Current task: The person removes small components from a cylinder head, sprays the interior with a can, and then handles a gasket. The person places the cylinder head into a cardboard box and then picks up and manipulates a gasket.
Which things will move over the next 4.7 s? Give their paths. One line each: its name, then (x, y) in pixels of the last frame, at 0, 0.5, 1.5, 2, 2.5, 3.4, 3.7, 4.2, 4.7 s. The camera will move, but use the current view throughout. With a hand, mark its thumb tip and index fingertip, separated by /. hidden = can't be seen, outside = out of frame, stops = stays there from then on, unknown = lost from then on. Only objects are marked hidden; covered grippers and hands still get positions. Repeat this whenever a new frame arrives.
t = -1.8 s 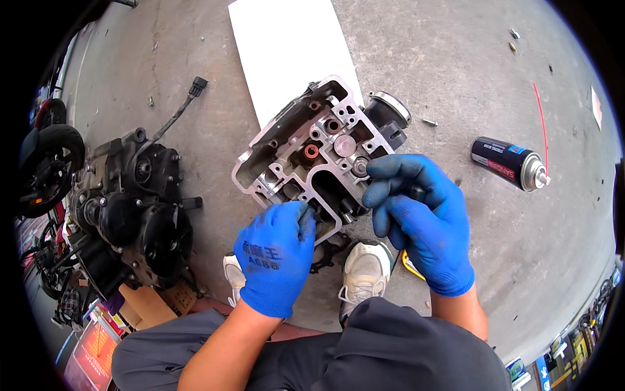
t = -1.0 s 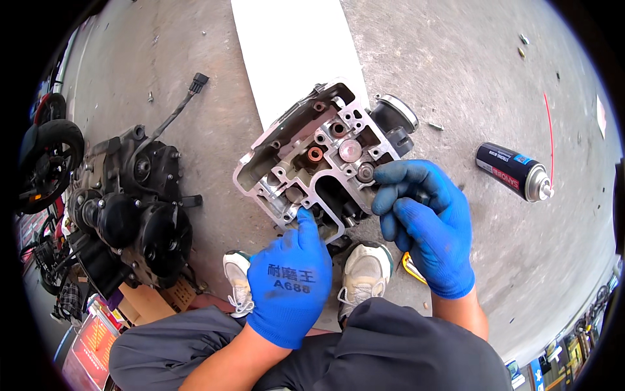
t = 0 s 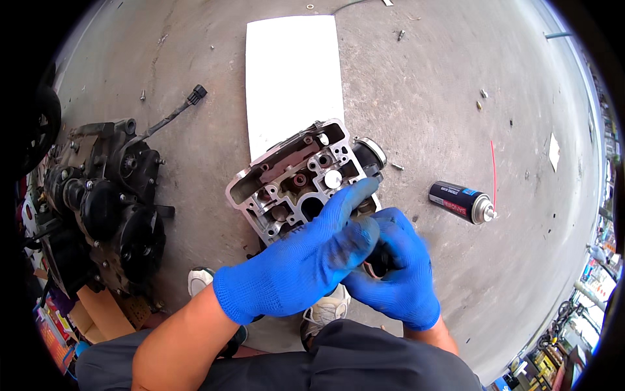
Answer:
aluminium cylinder head: (303, 188) (306, 196) (305, 196) (313, 196) (305, 193) (311, 193) (310, 192) stops
silver valve bucket: (363, 213) (335, 205) hidden hidden hidden hidden hidden hidden hidden
left hand: (379, 227)/(372, 183) (267, 179)/(256, 154) (264, 174)/(256, 160) (274, 167)/(267, 157) (270, 162)/(262, 154) (279, 163)/(272, 152) (277, 162)/(269, 153) (276, 167)/(266, 162) (241, 210)/(260, 188)
right hand: (347, 267)/(349, 229) (335, 217)/(339, 195) (332, 218)/(333, 202) (341, 214)/(345, 202) (331, 214)/(341, 208) (339, 215)/(347, 203) (339, 212)/(348, 203) (333, 218)/(340, 211) (338, 218)/(344, 209)

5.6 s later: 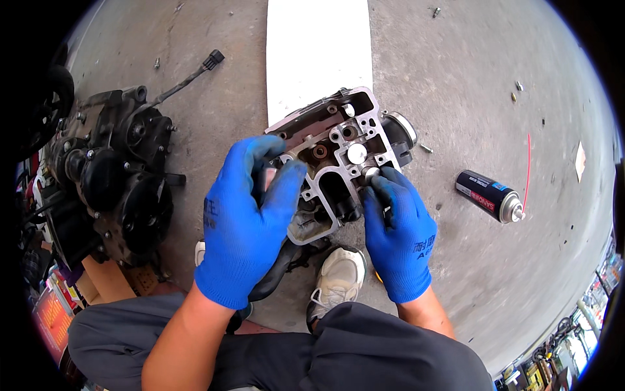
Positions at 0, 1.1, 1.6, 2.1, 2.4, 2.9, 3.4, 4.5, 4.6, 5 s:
aluminium cylinder head: (327, 163) (327, 154) (326, 156) (326, 156) (327, 161) (330, 156) (330, 164) (331, 151) (327, 164) (331, 155)
silver valve bucket: (387, 212) hidden hidden (375, 191) (372, 186) (368, 179) (363, 172) hidden hidden (373, 167)
left hand: (295, 173)/(286, 157) (340, 149)/(345, 130) (338, 152)/(344, 132) (334, 156)/(337, 134) (336, 151)/(338, 133) (340, 145)/(342, 126) (338, 156)/(340, 139) (360, 150)/(354, 108) (358, 164)/(351, 124) (341, 159)/(354, 124)
right hand: (371, 195)/(379, 179) (358, 179)/(374, 171) (358, 181)/(372, 174) (354, 180)/(370, 173) (352, 181)/(366, 178) (360, 178)/(372, 169) (372, 208)/(362, 174) (375, 150)/(395, 148) (373, 162)/(388, 156) (419, 203)/(410, 189)

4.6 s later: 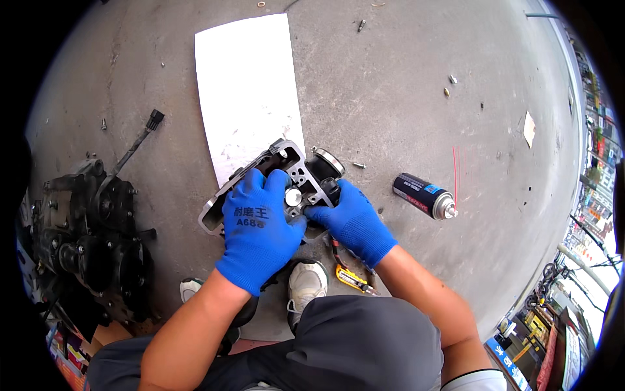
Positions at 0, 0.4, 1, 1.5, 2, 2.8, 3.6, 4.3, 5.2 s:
steel valve bucket: hidden hidden hidden hidden (239, 249) (263, 272) hidden hidden (251, 240)
left hand: (294, 217)/(282, 185) (278, 225)/(283, 190) (284, 233)/(289, 197) (276, 220)/(298, 196) (247, 268)/(255, 235) (260, 282)/(263, 257) (245, 275)/(242, 264) (259, 269)/(248, 255) (256, 252)/(247, 245)
right hand: (308, 210)/(322, 194) (353, 237)/(345, 223) (335, 254)/(336, 222) (321, 248)/(317, 211) (334, 258)/(332, 234) (277, 280)/(272, 259) (261, 275)/(264, 265) (282, 275)/(283, 263) (290, 270)/(291, 261)

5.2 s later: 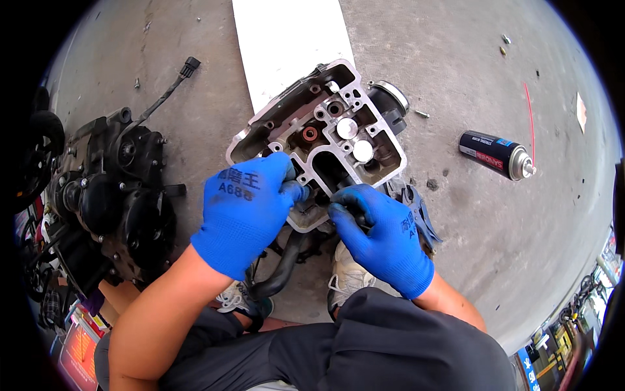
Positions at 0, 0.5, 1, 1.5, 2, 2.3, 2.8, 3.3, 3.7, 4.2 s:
steel valve bucket: (290, 174) (276, 169) hidden hidden hidden hidden hidden hidden hidden hidden
left hand: (294, 190)/(285, 181) (273, 188)/(262, 186) (275, 168)/(266, 90) (296, 161)/(273, 84) (350, 134)/(320, 40) (342, 132)/(312, 40) (349, 121)/(324, 38) (357, 141)/(324, 50) (329, 135)/(300, 49) (363, 130)/(300, 39)
right hand: (336, 213)/(338, 202) (334, 218)/(338, 203) (349, 226)/(351, 216) (410, 195)/(418, 199) (380, 135)/(393, 139) (355, 126)/(367, 136) (358, 144)/(358, 134) (379, 147)/(377, 147) (361, 137)/(374, 141) (352, 121)/(366, 127)

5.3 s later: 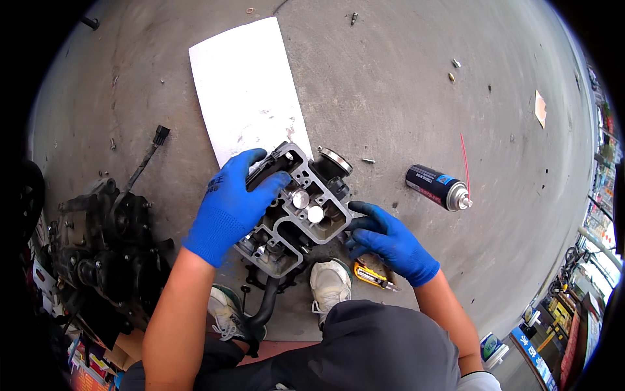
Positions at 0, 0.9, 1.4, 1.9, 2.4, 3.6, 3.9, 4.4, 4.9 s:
aluminium cylinder head: (288, 209) (278, 202) (234, 188) (236, 197) (219, 206) (234, 222) (266, 223) (287, 220) (287, 217)
left hand: (280, 176)/(261, 155) (242, 137)/(272, 133) (167, 128)/(209, 121) (162, 133)/(203, 129) (145, 140)/(187, 133) (154, 207)/(191, 155) (283, 173)/(266, 163) (308, 203)/(290, 154) (294, 242)/(273, 178)
right hand: (356, 235)/(349, 208) (284, 290)/(310, 265) (252, 279)/(258, 270) (257, 286)/(261, 274) (250, 300)/(248, 288) (283, 312)/(301, 272) (295, 284)/(299, 254) (332, 255)/(324, 233) (378, 267)/(388, 251)

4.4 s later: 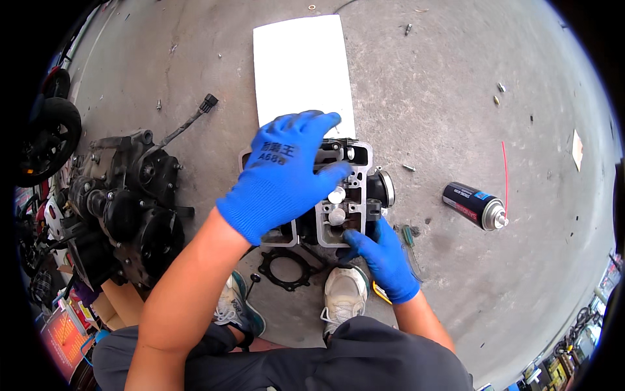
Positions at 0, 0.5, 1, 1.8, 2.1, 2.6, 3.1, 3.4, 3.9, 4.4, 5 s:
aluminium cylinder head: (314, 195) (316, 192) (314, 192) (303, 200) (303, 200) (303, 200) (303, 200) (303, 200) (303, 195) (303, 203) (302, 195)
red-handled needle-nose pliers: (374, 244) (374, 244) (371, 247) (393, 253) (377, 240) (360, 234) (360, 243) (357, 245) (357, 242) (357, 248) (360, 238)
blue locking pliers: (401, 251) (397, 251) (376, 261) stops
left hand: (341, 166)/(332, 117) (318, 210)/(312, 135) (314, 205)/(304, 140) (381, 261)/(386, 270) (348, 236)/(371, 250) (344, 224)/(365, 245) (319, 231)/(316, 240) (250, 143)/(239, 121) (256, 147)/(253, 145) (254, 155)/(252, 155) (251, 145)/(250, 145)
right hand: (353, 235)/(349, 213) (397, 268)/(410, 252) (364, 273)/(376, 269) (383, 292)/(387, 280) (349, 277)/(354, 264) (335, 264)/(343, 252) (331, 256)/(352, 256) (330, 247)/(348, 255) (321, 245)/(341, 254) (323, 251)/(345, 264) (324, 242)/(344, 252)

